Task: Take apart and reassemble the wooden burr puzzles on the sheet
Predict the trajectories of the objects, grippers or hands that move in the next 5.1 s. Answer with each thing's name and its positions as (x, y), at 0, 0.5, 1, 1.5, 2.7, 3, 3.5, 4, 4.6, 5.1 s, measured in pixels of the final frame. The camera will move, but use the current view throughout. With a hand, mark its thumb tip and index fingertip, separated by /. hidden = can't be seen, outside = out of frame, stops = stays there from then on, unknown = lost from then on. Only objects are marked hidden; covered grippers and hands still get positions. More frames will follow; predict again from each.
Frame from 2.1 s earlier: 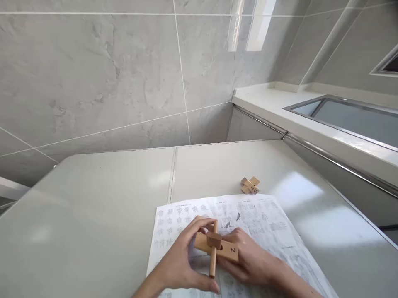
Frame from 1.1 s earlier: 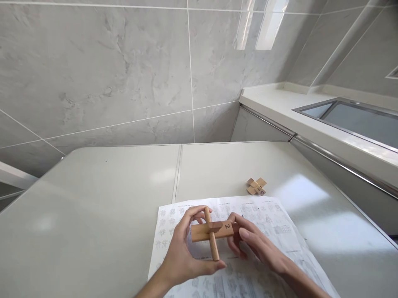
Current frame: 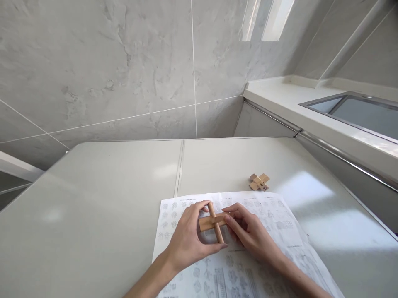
flat wooden slat with closed slot, marked 2: (213, 223) (213, 221) (213, 221) (214, 221) (209, 230) (210, 226) (220, 211) (219, 212) (211, 227) (213, 227)
flat wooden slat with side notch: (216, 223) (216, 222) (215, 223) (214, 222) (213, 231) (211, 230) (188, 200) (183, 199) stops
flat wooden slat with side notch, marked 3: (217, 219) (216, 218) (217, 219) (216, 218) (211, 220) (213, 218) (221, 208) (220, 210) (212, 224) (213, 233)
left hand: (224, 247)/(212, 205) (211, 222)/(213, 217) (211, 221)/(211, 216) (206, 213)/(206, 223) (224, 259)/(205, 197) (218, 246)/(206, 197) (197, 212)/(183, 184) (190, 211)/(180, 182) (214, 252)/(213, 205) (218, 260)/(215, 214)
right hand: (225, 214)/(222, 216) (226, 214)/(223, 217) (224, 215)/(226, 222) (225, 215)/(226, 221) (226, 230)/(222, 236) (227, 228)/(224, 232) (234, 214)/(233, 218) (233, 216)/(232, 219) (227, 226)/(224, 232) (227, 227)/(225, 230)

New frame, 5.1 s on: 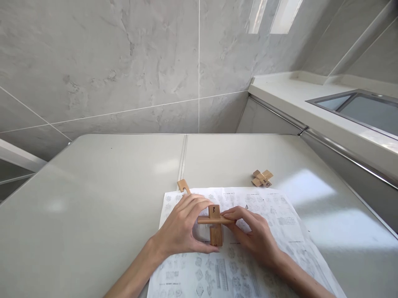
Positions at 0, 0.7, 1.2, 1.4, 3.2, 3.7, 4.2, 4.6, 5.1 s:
flat wooden slat with closed slot, marked 2: (215, 220) (220, 215) (218, 217) (219, 217) (219, 208) (219, 207) (219, 209) (213, 198) (191, 196)
flat wooden slat with side notch, marked 3: (215, 226) (217, 228) (218, 231) (219, 231) hidden hidden (202, 276) (157, 209) (167, 201)
left hand: (220, 252)/(218, 207) (227, 263)/(221, 207) (213, 218)/(219, 209) (214, 218)/(221, 210) unknown
right hand: (229, 220)/(227, 223) (231, 216)/(227, 217) (227, 221)/(218, 209) (228, 221)/(216, 210) (225, 212)/(221, 213) (226, 213)/(220, 212) (227, 212)/(220, 214) (226, 199)/(216, 194) (196, 210)/(192, 198)

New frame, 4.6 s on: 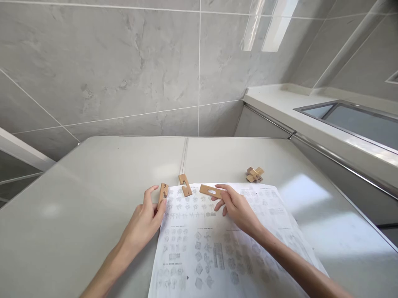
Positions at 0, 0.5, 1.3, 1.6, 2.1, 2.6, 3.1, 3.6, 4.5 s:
flat wooden slat with closed slot, marked 2: (211, 191) (192, 189) stops
flat wooden slat with side notch, marked 3: (163, 195) (171, 190) (172, 188) stops
thick notched wooden block: (254, 175) (254, 175) (254, 174) (252, 175) (253, 175) (221, 210) (217, 205) (222, 216) (223, 216)
thick notched wooden block with narrow waist: (257, 173) (257, 173) (257, 173) (253, 175) (254, 175) (223, 210) (220, 204) (225, 210) (225, 209)
thick notched wooden block: (252, 173) (252, 173) (252, 173) (251, 174) (251, 173) (219, 207) (216, 206) (217, 209) (218, 205)
left hand: (168, 198)/(161, 188) (173, 195)/(171, 187) (177, 199)/(172, 185) (217, 225)/(222, 219) (226, 223)/(230, 225) (224, 208)/(225, 216) (228, 212)/(220, 190) (234, 234)/(224, 196) (236, 229)/(226, 197)
right hand: (222, 190)/(214, 188) (196, 200)/(192, 190) (251, 177)/(255, 166) (249, 179)/(251, 169) (248, 178)/(251, 170) (222, 217)/(220, 199) (224, 215)/(222, 192) (226, 216)/(229, 228) (228, 214)/(220, 208)

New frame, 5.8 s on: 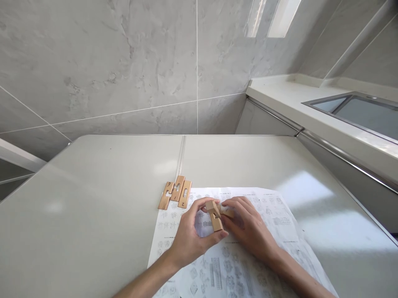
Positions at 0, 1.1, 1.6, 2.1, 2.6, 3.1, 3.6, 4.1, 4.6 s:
thick notched wooden block: (216, 219) (213, 217) (214, 220) (215, 220) (213, 217) (212, 222) (208, 227) (198, 236) (154, 238)
thick notched wooden block with narrow waist: (225, 211) (224, 211) (224, 211) (221, 211) (218, 212) (217, 219) (215, 222) (204, 230) (159, 232)
thick notched wooden block: (213, 208) (231, 192) (234, 198) (230, 209) (227, 212) (224, 217) (221, 220) (211, 226) (165, 225)
left hand: (229, 234)/(217, 203) (226, 230)/(214, 203) (223, 231)/(216, 209) (224, 233)/(217, 206) (221, 228)/(216, 200) (221, 231)/(220, 206) (225, 235)/(225, 208) (216, 242)/(213, 214) (171, 229)/(156, 213)
right hand: (226, 215)/(221, 210) (235, 200)/(236, 202) (237, 203)/(241, 208) (236, 214)/(241, 219) (231, 218)/(237, 222) (227, 225)/(233, 230) (221, 231)/(230, 231) (224, 223)/(230, 230) (225, 220)/(231, 229)

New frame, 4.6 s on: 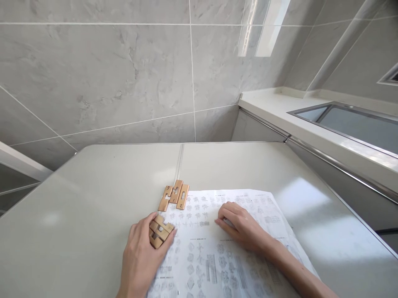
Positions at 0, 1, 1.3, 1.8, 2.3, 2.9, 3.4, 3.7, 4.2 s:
left hand: (171, 228)/(157, 214) (148, 181)/(147, 180) (148, 182)/(148, 183) (150, 183)/(149, 184) (151, 183)/(147, 187) (152, 188)/(141, 192) (172, 195)/(172, 179) (175, 193)/(175, 172) (180, 194)/(183, 174)
right hand: (220, 219)/(225, 227) (219, 216)/(224, 225) (219, 216)/(224, 225) (221, 211)/(226, 221) (232, 202)/(246, 211) (238, 192)/(256, 204) (236, 194)/(253, 206) stops

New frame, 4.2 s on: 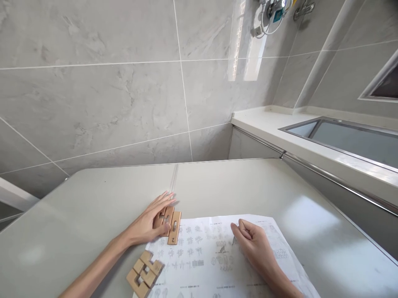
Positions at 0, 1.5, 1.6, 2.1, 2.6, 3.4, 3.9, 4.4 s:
flat wooden slat with closed slot, marked 2: (175, 228) (222, 252) (221, 250) (220, 252) (226, 232) (231, 220) (222, 234) (215, 254)
flat wooden slat with side notch: (167, 220) (212, 253) (211, 252) (212, 254) (212, 254) (216, 256) (212, 257) hidden
flat wooden slat with side notch, marked 3: (157, 224) hidden (201, 249) (197, 243) (200, 243) (210, 242) (210, 252) (212, 258)
left hand: (173, 226)/(177, 200) (220, 273)/(220, 232) (213, 266)/(212, 234) (199, 256)/(197, 245) (203, 249)/(195, 255) (209, 238)/(215, 255) (206, 246)/(214, 266) (209, 248)/(216, 265)
right hand: (232, 226)/(253, 238) (243, 259)/(243, 271) (238, 263)/(231, 259) (219, 275)/(214, 243) (224, 240)/(227, 225) (245, 219)/(222, 214) (236, 248)/(214, 221) (230, 284)/(208, 233)

